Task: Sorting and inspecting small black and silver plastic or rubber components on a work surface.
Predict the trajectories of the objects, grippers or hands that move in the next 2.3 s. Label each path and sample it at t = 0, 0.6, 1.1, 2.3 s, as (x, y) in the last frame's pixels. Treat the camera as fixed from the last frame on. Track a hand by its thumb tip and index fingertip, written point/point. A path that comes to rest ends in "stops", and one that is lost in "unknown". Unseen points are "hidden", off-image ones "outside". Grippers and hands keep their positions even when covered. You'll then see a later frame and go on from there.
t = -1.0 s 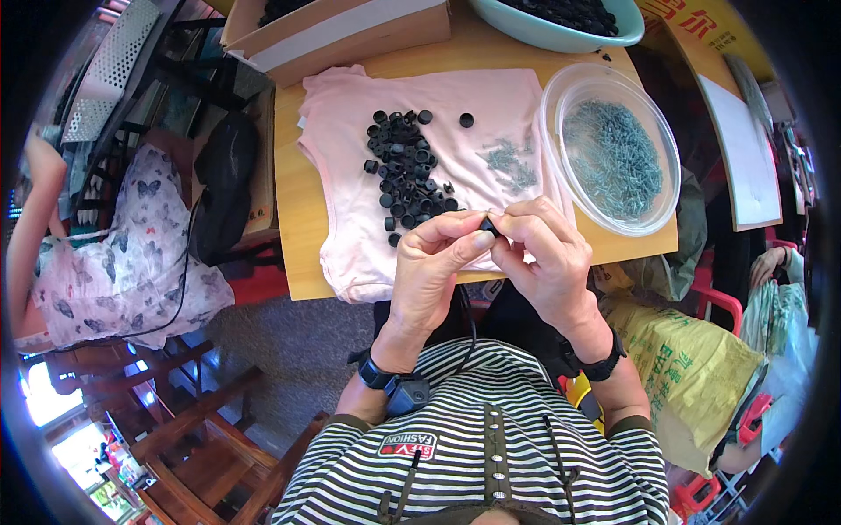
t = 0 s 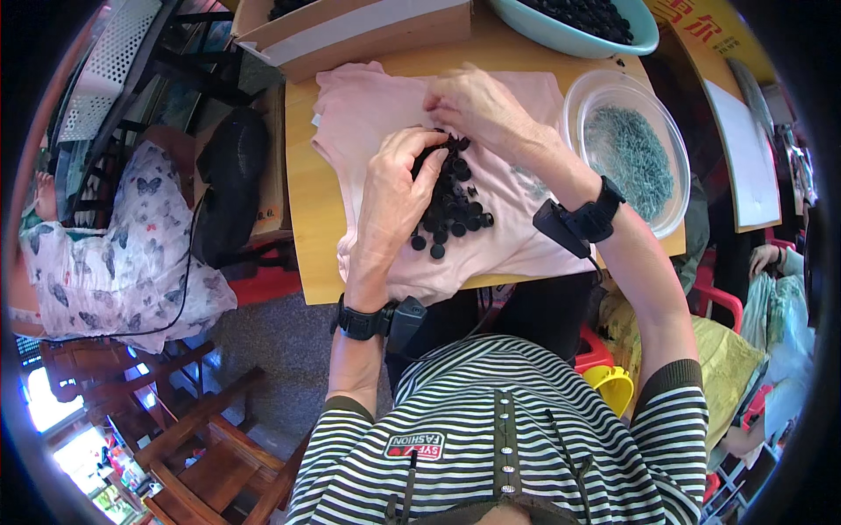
small black plastic cap: (486, 219) (502, 217) (514, 216) (524, 227)
left hand: (442, 153)/(440, 138) (483, 157)/(480, 148) (484, 159)/(484, 154) (506, 236)/(508, 220)
right hand: (437, 109)/(431, 102) (509, 232)/(511, 221) (516, 224)/(517, 211) (541, 235)/(523, 220)

